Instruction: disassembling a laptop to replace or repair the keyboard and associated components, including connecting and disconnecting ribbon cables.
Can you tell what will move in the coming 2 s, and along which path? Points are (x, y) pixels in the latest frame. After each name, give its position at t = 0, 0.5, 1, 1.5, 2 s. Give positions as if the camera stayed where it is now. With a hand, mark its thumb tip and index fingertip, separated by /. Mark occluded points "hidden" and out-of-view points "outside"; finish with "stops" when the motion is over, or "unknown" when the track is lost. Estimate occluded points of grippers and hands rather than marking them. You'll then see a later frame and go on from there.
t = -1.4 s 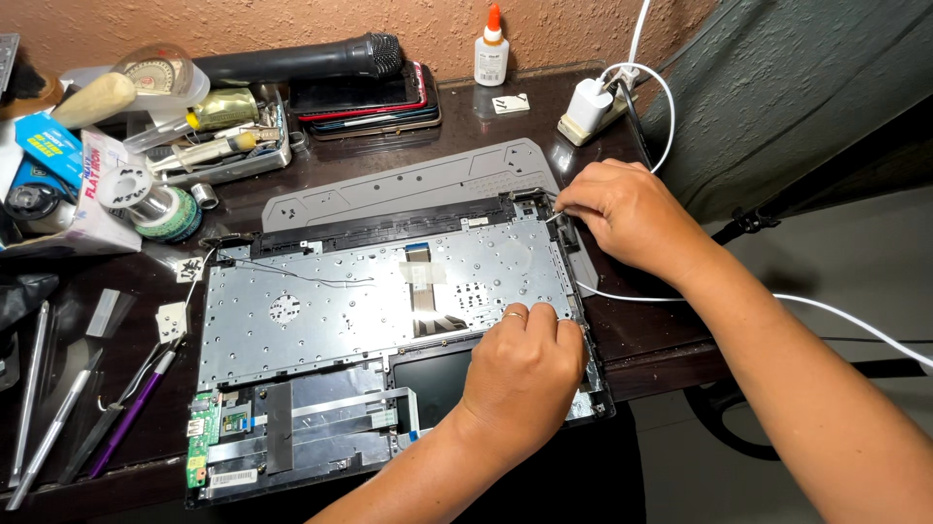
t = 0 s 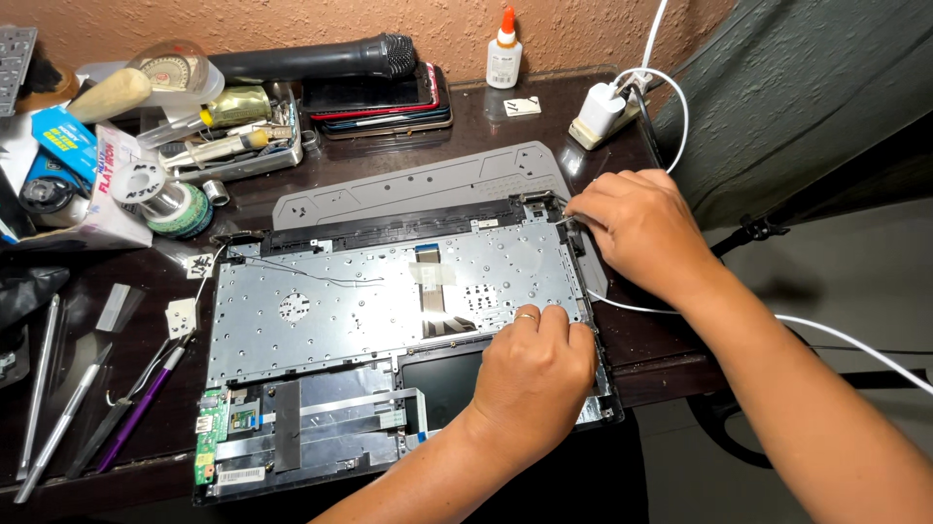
thin laptop display cable with connector: (566, 220) (558, 225) (568, 220) (568, 220) (533, 217)
right hand: (582, 216)/(572, 214) (570, 232)/(563, 222) (799, 430)/(762, 423) (610, 219)/(595, 209) (557, 208)/(540, 205)

